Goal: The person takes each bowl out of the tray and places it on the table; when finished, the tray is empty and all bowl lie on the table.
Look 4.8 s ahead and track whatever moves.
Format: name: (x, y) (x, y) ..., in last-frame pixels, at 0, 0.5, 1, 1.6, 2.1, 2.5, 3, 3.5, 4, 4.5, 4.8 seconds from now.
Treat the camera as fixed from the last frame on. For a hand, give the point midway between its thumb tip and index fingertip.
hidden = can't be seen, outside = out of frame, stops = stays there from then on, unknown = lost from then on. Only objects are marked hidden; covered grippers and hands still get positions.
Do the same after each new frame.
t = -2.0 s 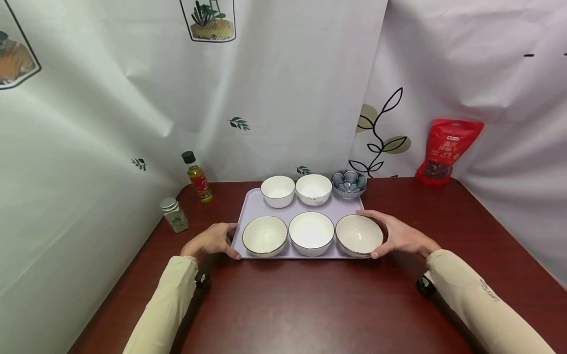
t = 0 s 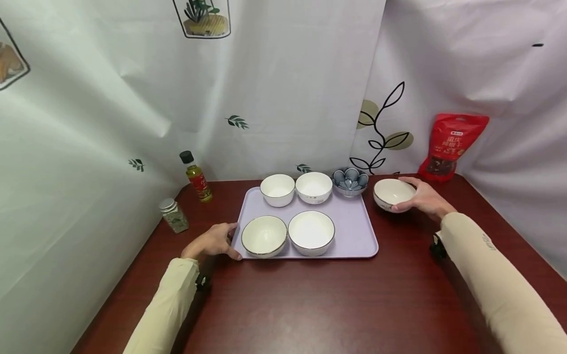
cream bowl with dark rim: (393, 195) (390, 189) (391, 184) (392, 180) stops
blue flower-patterned bowl: (350, 182) (350, 182) (350, 182) (350, 182) (350, 182) (350, 182) (350, 182) (349, 182) (351, 180) (365, 184) (390, 199)
right hand: (395, 193) (392, 187) (393, 182) (395, 178) (396, 167) (369, 180) (353, 184) (352, 181) (353, 180) (366, 185) (393, 199)

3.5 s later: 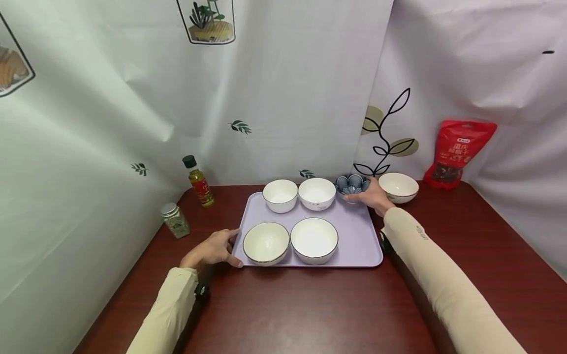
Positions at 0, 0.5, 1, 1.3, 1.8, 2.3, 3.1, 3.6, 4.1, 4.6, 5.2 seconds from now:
blue flower-patterned bowl: (353, 188) (354, 186) (369, 190) (395, 206) (439, 214) (444, 208) (444, 195) (443, 190) stops
right hand: (356, 187) (357, 186) (371, 191) (398, 206) (444, 213) (450, 207) (462, 197) (457, 190) (406, 189) (341, 216) (311, 241)

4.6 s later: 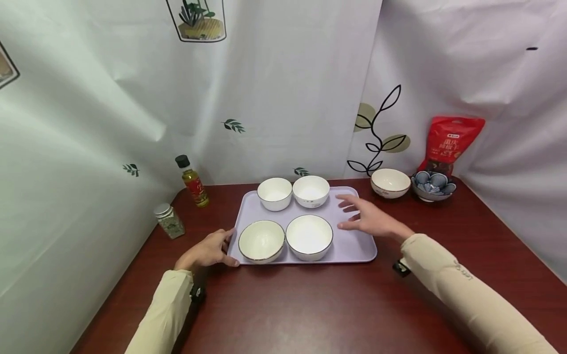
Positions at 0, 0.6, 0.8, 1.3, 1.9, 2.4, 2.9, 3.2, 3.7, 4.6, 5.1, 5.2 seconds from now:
white bowl with dark rim: (309, 237) (308, 237) (307, 237) (310, 235) (349, 230) (385, 227) (401, 220) (402, 215) stops
right hand: (335, 213) (306, 239) (305, 239) (310, 236) (349, 228) (387, 225) (403, 219) (405, 215) (404, 212) (409, 206) (389, 196) (379, 196)

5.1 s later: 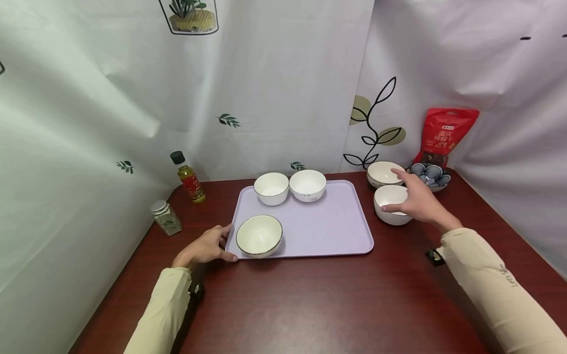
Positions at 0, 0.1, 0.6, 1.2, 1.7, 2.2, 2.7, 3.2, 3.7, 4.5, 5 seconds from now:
white bowl with small print: (307, 185) (307, 185) (307, 185) (307, 186) (306, 186) (311, 176) (333, 170) (379, 197) (434, 206) (451, 210) (447, 208)
right hand: (385, 189) (375, 189) (327, 182) (309, 185) (309, 184) (311, 174) (334, 169) (381, 195) (437, 205) (456, 209) (452, 207)

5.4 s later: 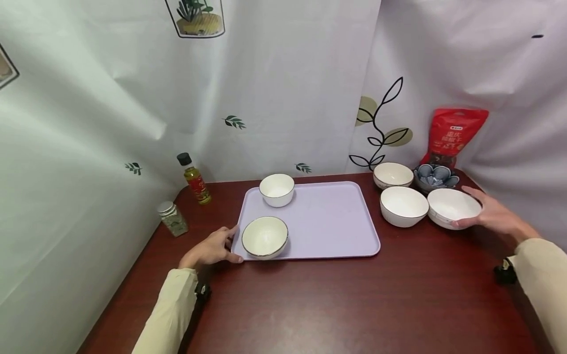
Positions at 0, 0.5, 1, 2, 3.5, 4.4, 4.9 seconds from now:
cream bowl with dark rim: (265, 238) (265, 238) (265, 238) (263, 237) (292, 232) (390, 240) (429, 250)
right hand: (459, 204) (432, 175) (333, 200) (260, 234) (291, 233) (390, 239) (431, 250)

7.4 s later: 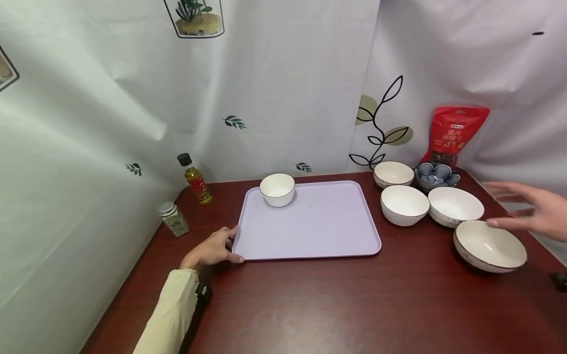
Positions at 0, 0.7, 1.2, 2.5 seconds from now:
right hand: (484, 205) (317, 184) (284, 188) (279, 193)

